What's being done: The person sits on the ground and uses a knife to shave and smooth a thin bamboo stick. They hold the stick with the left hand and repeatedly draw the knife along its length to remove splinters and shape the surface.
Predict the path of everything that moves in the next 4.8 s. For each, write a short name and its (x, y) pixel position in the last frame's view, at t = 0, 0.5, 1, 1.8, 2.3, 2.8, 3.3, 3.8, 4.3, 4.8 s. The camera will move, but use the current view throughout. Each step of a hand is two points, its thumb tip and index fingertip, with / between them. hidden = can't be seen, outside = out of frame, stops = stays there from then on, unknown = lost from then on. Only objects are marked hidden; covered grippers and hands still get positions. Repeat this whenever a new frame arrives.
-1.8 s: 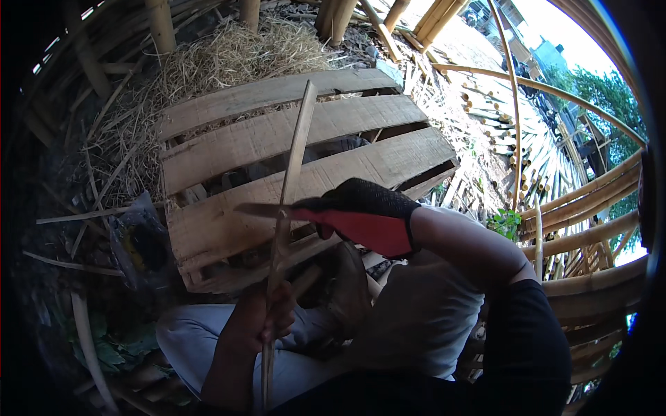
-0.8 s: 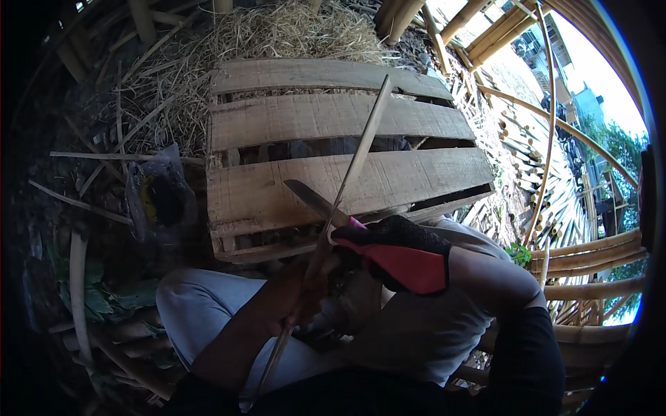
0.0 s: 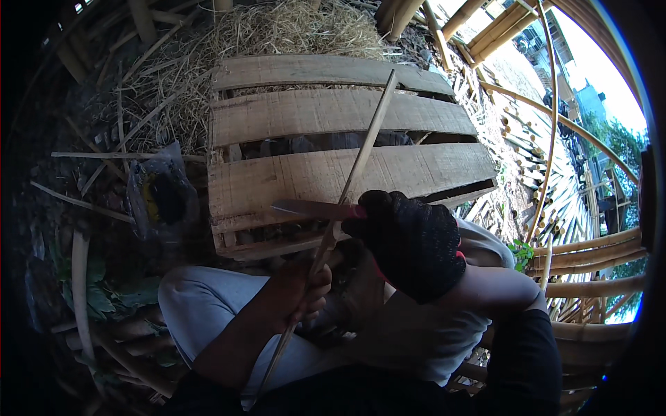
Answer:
thin bamboo stick: (332, 232) (334, 232) (337, 234) (334, 237) (338, 236) (341, 236) (341, 243) (339, 227) (366, 230) (368, 213)
knife with pink handle: (343, 212) (346, 210) (390, 139) (374, 132) (378, 139) (359, 181) (375, 182) (421, 170) (380, 159) (419, 88)
left hand: (323, 257)/(314, 283) (324, 257)/(313, 284) (318, 244)/(320, 283) (312, 238)/(317, 288) (313, 241)/(317, 292) (318, 240)/(319, 288) (317, 244)/(321, 291) (312, 243)/(318, 286) (336, 257)/(338, 295) (323, 250)/(326, 290)
right hand: (351, 233)/(366, 216) (359, 228)/(356, 214) (393, 152)/(398, 156) (385, 147)/(389, 156) (381, 152)/(391, 170) (377, 173)/(383, 178) (395, 202)/(385, 201) (400, 185)/(401, 172) (376, 173)/(400, 151) (420, 99)/(421, 90)

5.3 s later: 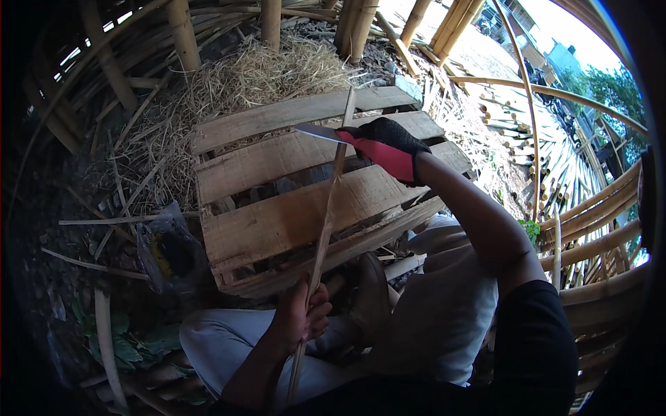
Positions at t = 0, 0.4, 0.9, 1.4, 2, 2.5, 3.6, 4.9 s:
thin bamboo stick: (325, 237) (318, 241) (319, 243) (323, 245) (323, 245) (322, 243) (325, 244) (303, 235)
knife with pink handle: (347, 138) (336, 161) (350, 138) (349, 144) (353, 130) (345, 179) (341, 202) (364, 155)
left hand: (301, 270)/(312, 306) (302, 272)/(305, 306) (304, 278)/(304, 308) (307, 278)/(304, 308) (306, 278)/(305, 309) (304, 276)/(305, 311) (303, 272)/(307, 308) (290, 278)/(293, 304)
right hand: (344, 147)/(355, 161) (346, 153)/(356, 162) (349, 151)/(364, 171) (353, 165)/(360, 175) (358, 163)/(368, 179) (362, 177)/(371, 193) (354, 216)/(360, 207) (364, 151)/(387, 160)

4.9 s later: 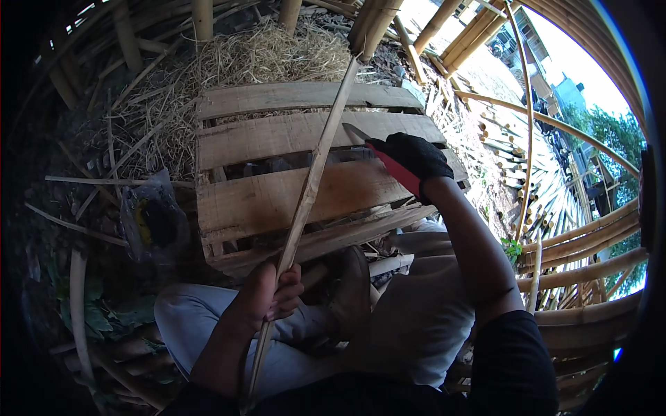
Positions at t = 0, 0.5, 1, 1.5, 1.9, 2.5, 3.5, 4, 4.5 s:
left hand: (282, 258)/(283, 284) (286, 248)/(289, 284) (288, 250)/(294, 286) (289, 252)/(292, 285) (284, 253)/(293, 289) (293, 270)/(294, 284) (277, 255)/(290, 289) stops
right hand: (374, 143)/(393, 156) (344, 171)/(330, 152) (329, 198)/(314, 178) (316, 231)/(300, 213) (360, 148)/(337, 175) (334, 205)/(324, 231) (328, 204)/(320, 190) (317, 203)/(319, 185) (316, 201)/(317, 185)

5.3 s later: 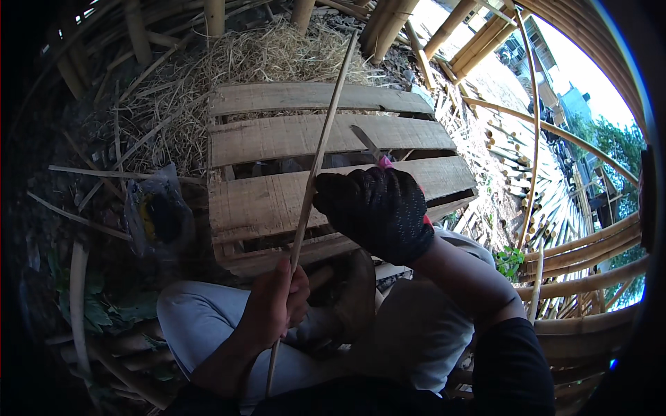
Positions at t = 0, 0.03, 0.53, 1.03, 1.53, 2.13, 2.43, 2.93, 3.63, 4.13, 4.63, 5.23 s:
thin bamboo stick: (307, 207) (307, 207) (322, 203) (344, 200) (282, 202) (284, 204) (286, 203) (291, 199) (288, 203) (291, 203) stops
knife with pink handle: (379, 156) (379, 156) (379, 156) (379, 156) (379, 156) (379, 156) (381, 159) (391, 198) (376, 161) (382, 153) (363, 186) (383, 180)
left hand: (282, 254)/(292, 295) (282, 254)/(292, 294) (293, 263)/(303, 304) (317, 278)/(322, 313) (263, 244)/(275, 287) (262, 241)/(273, 283) (264, 239)/(275, 280) (262, 238)/(274, 280) (265, 240)/(277, 283) (266, 241)/(277, 283) stops
right hand: (325, 199)/(331, 180) (326, 198)/(331, 180) (342, 207)/(339, 192) (387, 144)/(396, 142) (385, 294)/(369, 280) (389, 142)/(395, 148) (375, 169)/(387, 167) (395, 191)/(385, 185) (381, 170)/(378, 168) (381, 162)/(378, 159) (367, 181)/(362, 176) (388, 181)/(385, 177)

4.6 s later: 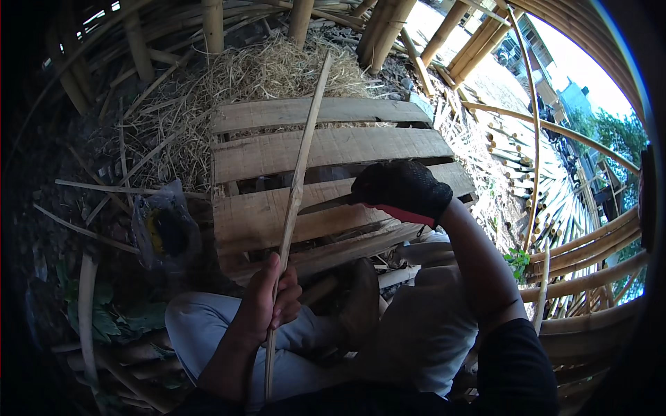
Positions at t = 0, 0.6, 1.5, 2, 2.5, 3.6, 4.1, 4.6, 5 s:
thin bamboo stick: (291, 216) (295, 218) (325, 244) (321, 241) (324, 239) hidden (324, 241) (326, 236) (328, 232)
knife with pink handle: (356, 198) (375, 191) (380, 133) (361, 148) (352, 160) (354, 166) (369, 148) (355, 184) (365, 171)
left hand: (269, 253)/(281, 292) (272, 253)/(284, 293) (302, 262)/(304, 302) stops
right hand: (363, 193)/(358, 187) (383, 191)/(381, 188) (386, 139)/(392, 153) (361, 157)/(369, 169) (359, 165)/(371, 183) (367, 176)/(369, 187) (369, 176)/(374, 191) (370, 186)/(378, 203) (369, 177)/(370, 191)

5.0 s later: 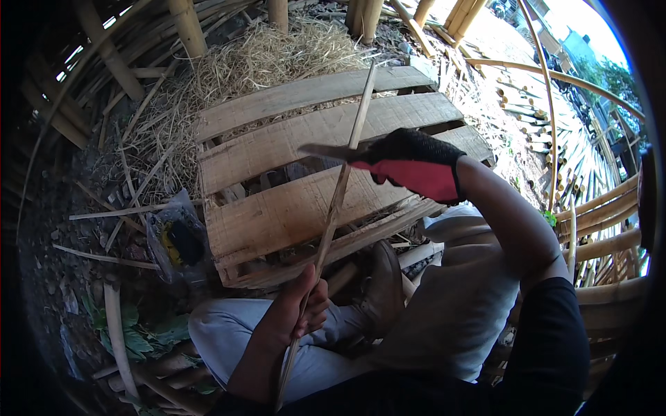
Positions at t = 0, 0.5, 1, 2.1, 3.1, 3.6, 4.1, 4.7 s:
knife with pink handle: (356, 156) (348, 187) (357, 184) (382, 137) (371, 161) (377, 142) (386, 124) (361, 211)
right hand: (365, 160)/(370, 174) (362, 181)/(371, 194) (367, 168)/(373, 182) (395, 152)/(397, 171) (383, 181)/(388, 191) (377, 192)/(385, 210) (388, 160)/(389, 178) (368, 201)/(376, 216)

